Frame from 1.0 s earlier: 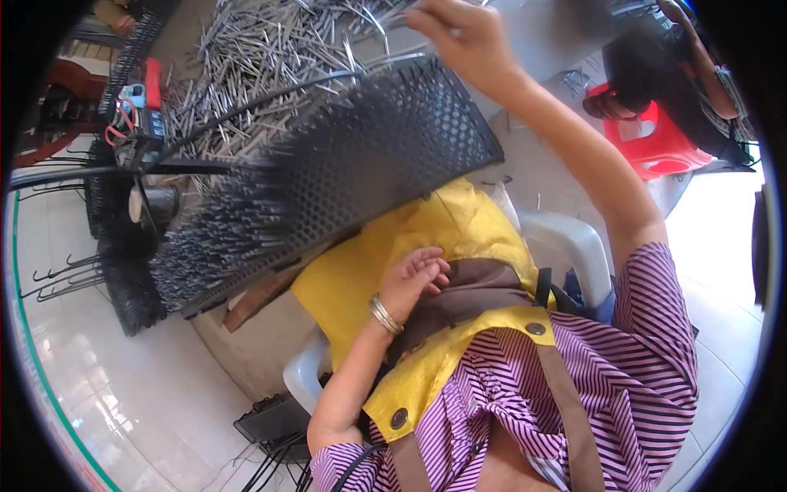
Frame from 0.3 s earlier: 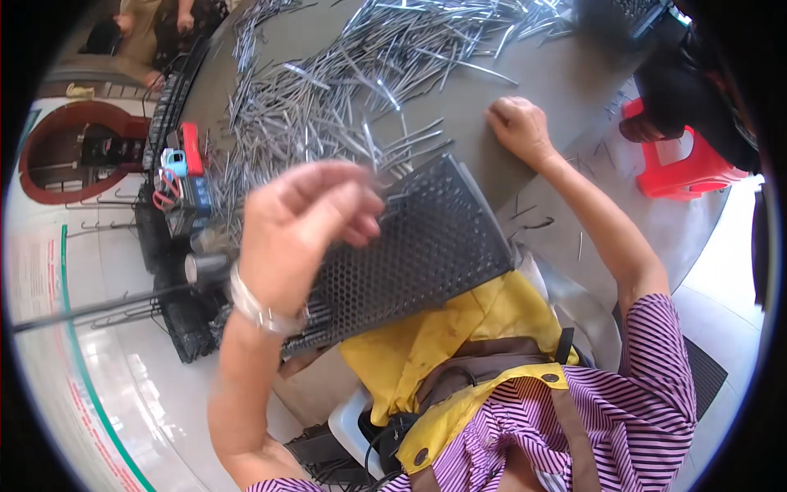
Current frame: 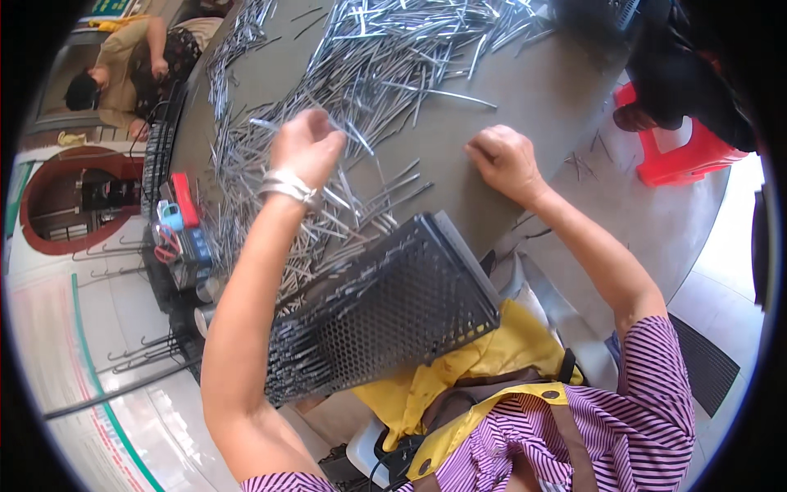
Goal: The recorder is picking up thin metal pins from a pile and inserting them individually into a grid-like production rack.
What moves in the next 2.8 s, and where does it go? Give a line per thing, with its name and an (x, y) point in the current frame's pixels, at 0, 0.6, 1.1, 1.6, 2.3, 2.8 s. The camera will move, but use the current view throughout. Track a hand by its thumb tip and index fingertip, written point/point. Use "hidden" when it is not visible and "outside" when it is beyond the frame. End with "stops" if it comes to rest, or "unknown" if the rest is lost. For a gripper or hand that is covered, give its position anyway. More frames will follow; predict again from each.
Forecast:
bunch of thin metal pins: hidden (380, 42) (356, 71) (345, 89) (268, 140) (245, 138)
left hand: (339, 130)/(325, 114) (392, 63)/(367, 40) (352, 85)/(345, 75) (344, 99)/(341, 93) (288, 149)/(281, 145) (263, 145)/(267, 145)
right hand: (470, 148)/(479, 148) (475, 165)/(479, 161) (478, 164)/(480, 158) (480, 163)/(482, 159) (477, 147)/(482, 145) (479, 147)/(481, 143)

